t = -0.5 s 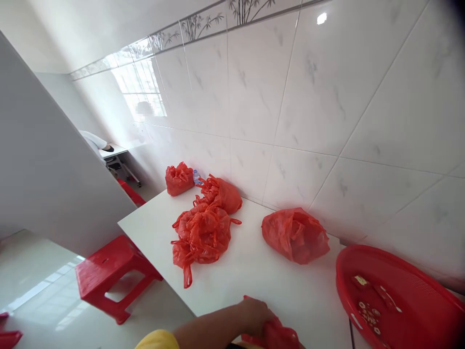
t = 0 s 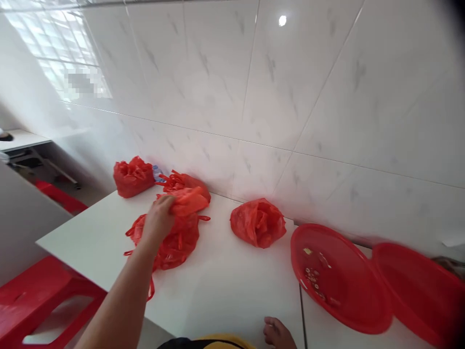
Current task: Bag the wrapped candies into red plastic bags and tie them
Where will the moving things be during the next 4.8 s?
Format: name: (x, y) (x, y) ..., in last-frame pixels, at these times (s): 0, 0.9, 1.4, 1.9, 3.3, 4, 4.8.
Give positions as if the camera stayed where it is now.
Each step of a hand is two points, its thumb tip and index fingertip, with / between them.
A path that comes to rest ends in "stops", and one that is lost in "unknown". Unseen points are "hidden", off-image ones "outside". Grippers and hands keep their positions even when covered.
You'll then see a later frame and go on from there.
red plastic bag: (186, 202) (178, 209) stops
red plastic bag: hidden hidden (262, 218) (279, 217) (276, 293) (273, 290) (278, 270)
left hand: (172, 213)/(181, 202) (223, 306)/(227, 265) (225, 283)/(230, 259) (260, 227)/(253, 208) (245, 273)/(244, 277) (251, 267)/(243, 261) (246, 251)/(241, 255)
right hand: (264, 323)/(262, 320) (270, 246)/(268, 240) (259, 224)/(261, 216) (298, 223)/(297, 220) (286, 287)/(286, 292) (295, 296)/(294, 300) (321, 288)/(311, 280)

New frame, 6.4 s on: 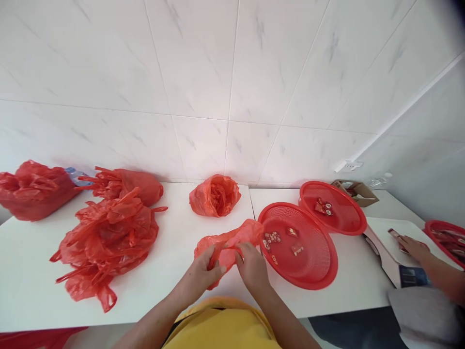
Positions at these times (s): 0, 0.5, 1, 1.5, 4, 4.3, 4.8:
red plastic bag: (227, 248) (215, 261) (218, 253) (216, 249) (228, 260) (229, 258) (229, 256)
bunch of wrapped candies: (280, 241) (280, 241) (280, 241) (280, 241) (277, 234) (267, 238) (279, 227)
left hand: (225, 265)/(226, 248) (192, 257)/(188, 237) (192, 263)/(191, 237) (193, 255)/(187, 244) (208, 272)/(188, 263) (210, 271)/(192, 261) (207, 263)/(191, 260)
right hand: (241, 252)/(238, 245) (237, 273)/(236, 272) (239, 255)/(237, 245) (230, 248)/(224, 240) (285, 233)/(284, 228) (265, 243)/(266, 230) (276, 231)/(276, 231)

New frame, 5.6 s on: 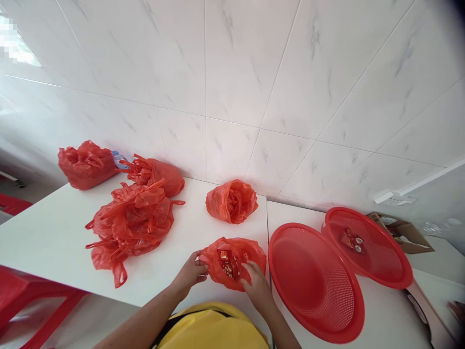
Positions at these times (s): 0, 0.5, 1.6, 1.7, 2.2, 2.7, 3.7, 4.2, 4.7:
right hand: (244, 280)/(242, 264) (240, 290)/(233, 273) (237, 294)/(230, 279) stops

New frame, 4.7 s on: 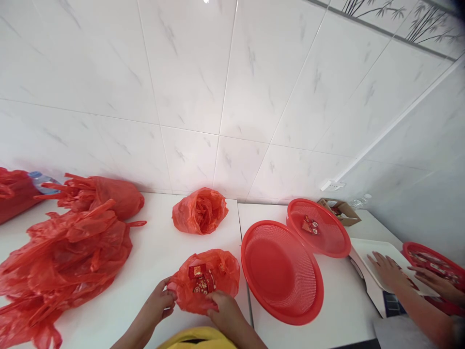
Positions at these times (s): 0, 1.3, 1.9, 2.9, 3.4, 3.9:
left hand: (176, 298)/(178, 279) (174, 303)/(175, 280) (178, 286)/(172, 280) (173, 286)/(163, 293) (164, 286)/(161, 296) (187, 266)/(169, 266)

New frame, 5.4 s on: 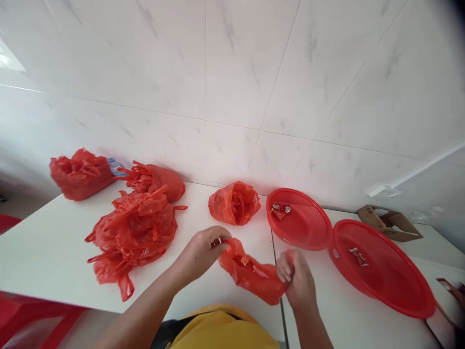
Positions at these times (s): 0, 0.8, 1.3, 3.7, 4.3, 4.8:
red plastic bag: (251, 273) (248, 290) (242, 289) (139, 187) (150, 207) (151, 197)
left hand: (223, 245)/(231, 245) (251, 287)/(255, 291) (237, 278)/(241, 276) (121, 205)/(129, 184) (153, 222)/(146, 213) (151, 206)/(142, 198)
right hand: (293, 251)/(285, 256) (252, 259)/(246, 273) (247, 280)/(244, 284) unknown

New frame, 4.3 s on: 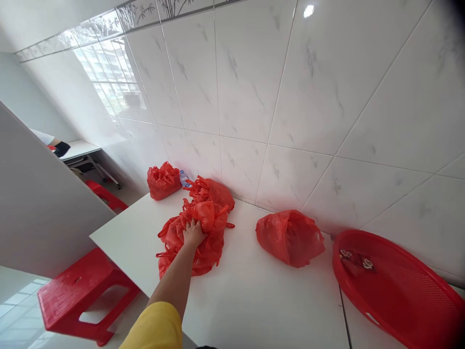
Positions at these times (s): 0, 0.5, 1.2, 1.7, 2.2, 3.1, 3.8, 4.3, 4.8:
red plastic bag: hidden hidden hidden (307, 229) (351, 221) (348, 301) (295, 345) (307, 337) outside
left hand: (207, 233)/(202, 223) (209, 219)/(202, 209) (288, 251)/(302, 237) (292, 247)/(300, 231) (299, 240)/(301, 228) (304, 264)/(304, 259) (261, 313)/(264, 318) (267, 303)/(268, 328) (258, 336)/(253, 339)

